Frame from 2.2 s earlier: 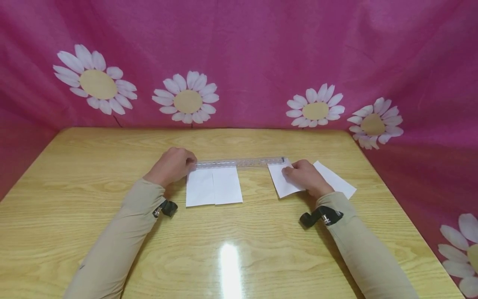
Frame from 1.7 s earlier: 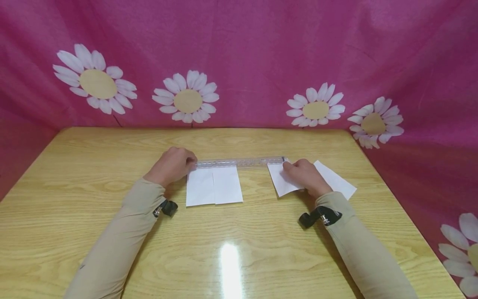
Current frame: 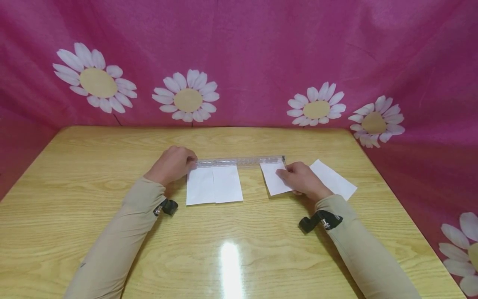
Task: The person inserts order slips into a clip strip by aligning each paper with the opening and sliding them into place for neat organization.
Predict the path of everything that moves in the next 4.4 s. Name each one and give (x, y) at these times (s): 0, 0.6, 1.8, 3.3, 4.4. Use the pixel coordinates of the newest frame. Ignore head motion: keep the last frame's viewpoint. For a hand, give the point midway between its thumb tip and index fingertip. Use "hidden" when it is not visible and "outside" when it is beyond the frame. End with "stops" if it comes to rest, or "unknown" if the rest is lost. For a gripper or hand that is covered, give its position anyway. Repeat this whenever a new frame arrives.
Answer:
white paper order slip: (277, 177) (273, 177) (266, 176) (257, 176) (253, 177)
right hand: (281, 175) (277, 174) (271, 175) (263, 176) (259, 176)

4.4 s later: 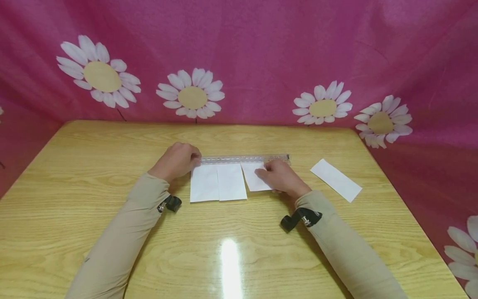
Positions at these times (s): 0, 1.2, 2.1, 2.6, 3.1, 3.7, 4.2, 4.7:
white paper order slip: (336, 180) (336, 180) (336, 180) (336, 180) (337, 180) (336, 179) (335, 175) (333, 169)
right hand: (264, 175) (284, 170) (312, 157) (323, 160) (329, 169) (333, 177) (333, 173) (327, 165)

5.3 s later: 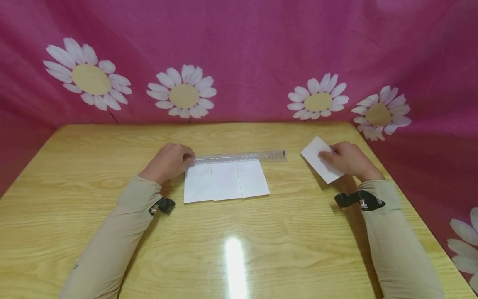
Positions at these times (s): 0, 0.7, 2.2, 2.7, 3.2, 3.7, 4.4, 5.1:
white paper order slip: (323, 159) (315, 156) (306, 158) (312, 154) (311, 156) (312, 157) (308, 161) (306, 163)
right hand: (321, 157) (314, 150) (305, 149) (310, 148) (309, 148) (309, 151) (306, 155) (302, 159)

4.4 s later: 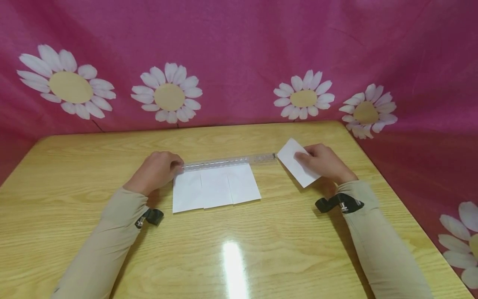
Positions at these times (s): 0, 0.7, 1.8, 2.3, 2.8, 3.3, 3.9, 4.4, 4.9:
white paper order slip: (299, 162) (296, 164) (292, 170) (290, 173) (289, 174) (287, 175) (286, 176) (283, 178) (281, 177)
right hand: (296, 156) (293, 160) (290, 165) (289, 166) (287, 167) (287, 170) (285, 170) (282, 172) (281, 172)

